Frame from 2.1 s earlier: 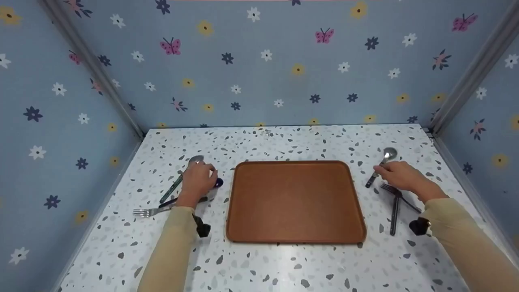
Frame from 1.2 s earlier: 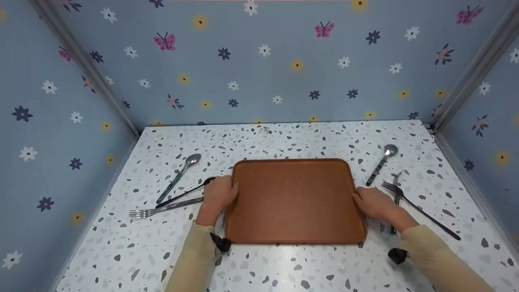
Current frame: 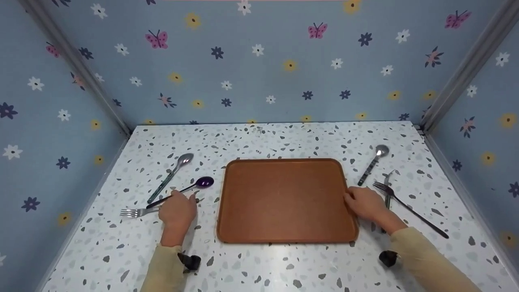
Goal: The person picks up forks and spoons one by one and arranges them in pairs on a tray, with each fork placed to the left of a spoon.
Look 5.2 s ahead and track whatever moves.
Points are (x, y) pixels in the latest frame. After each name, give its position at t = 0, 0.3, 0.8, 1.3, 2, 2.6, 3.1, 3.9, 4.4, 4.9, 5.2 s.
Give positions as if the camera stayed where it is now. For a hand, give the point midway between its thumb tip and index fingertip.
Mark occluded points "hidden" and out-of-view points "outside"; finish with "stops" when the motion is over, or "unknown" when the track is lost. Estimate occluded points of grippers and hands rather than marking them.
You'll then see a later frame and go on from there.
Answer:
fork with brown patterned handle: (157, 209) (167, 212) (173, 219) (179, 219) (188, 218) (207, 202) (224, 196) (232, 206) stops
left hand: (177, 191) (182, 201) (182, 218) (175, 218) (184, 218) (204, 202) (220, 197) (228, 202) stops

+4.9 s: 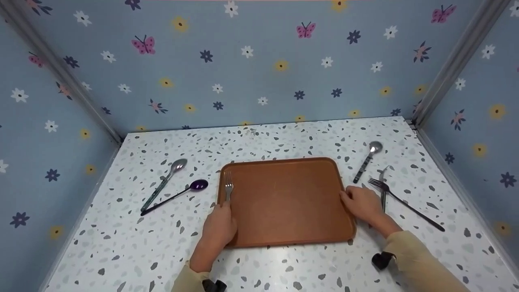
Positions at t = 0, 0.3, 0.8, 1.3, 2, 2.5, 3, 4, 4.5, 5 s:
left hand: (226, 206) (226, 206) (223, 206) (214, 201) stops
right hand: (338, 193) (337, 192) (338, 193) (337, 193) (340, 191) (379, 191) (374, 201) (376, 196) (371, 194) (366, 166)

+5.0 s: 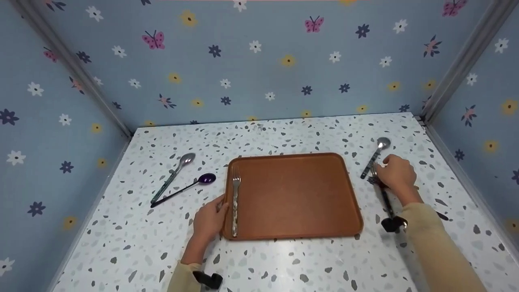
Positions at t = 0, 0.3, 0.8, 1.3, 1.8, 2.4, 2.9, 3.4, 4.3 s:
spoon with brown patterned handle: (375, 157) (374, 157) (372, 157) (374, 159) (371, 159) (371, 164) (371, 167) (366, 172) (325, 175)
right hand: (374, 161) (367, 160) (364, 158) (364, 160) (365, 156) (362, 165) (363, 164) (358, 170) (317, 172)

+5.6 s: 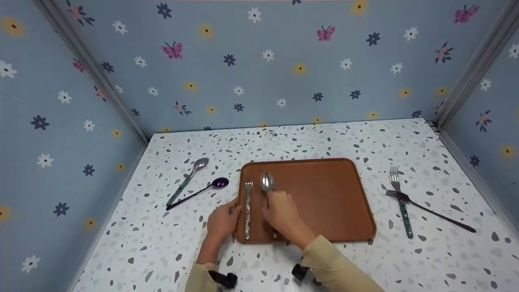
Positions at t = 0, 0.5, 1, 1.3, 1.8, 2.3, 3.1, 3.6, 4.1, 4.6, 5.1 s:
right hand: (262, 200) (256, 203) (255, 204) (255, 203) (255, 201) (255, 200) (266, 194) (309, 190) (354, 189) stops

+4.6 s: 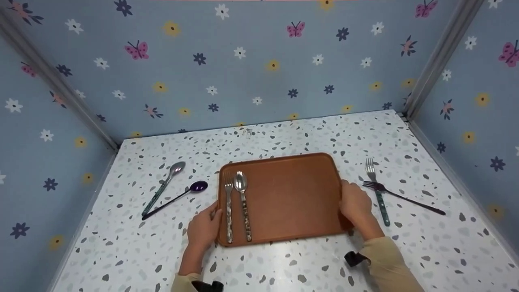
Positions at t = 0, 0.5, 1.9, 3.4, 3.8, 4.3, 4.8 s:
fork with green handle: (378, 191) (378, 191) (379, 188) (339, 193) (315, 197) (293, 201) (279, 203)
dark purple fork: (403, 198) (403, 198) (401, 192) (397, 187) stops
right hand: (335, 188) (336, 185) (369, 185) (329, 185) (305, 190) (282, 194) (269, 198)

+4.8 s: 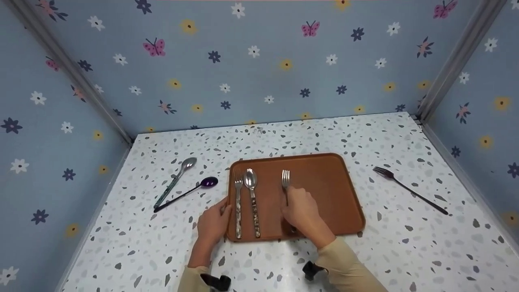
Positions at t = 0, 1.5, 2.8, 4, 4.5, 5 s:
fork with green handle: (289, 201) (274, 207) stops
right hand: (279, 195) (265, 204) (266, 198) (268, 200) (302, 187) (339, 183)

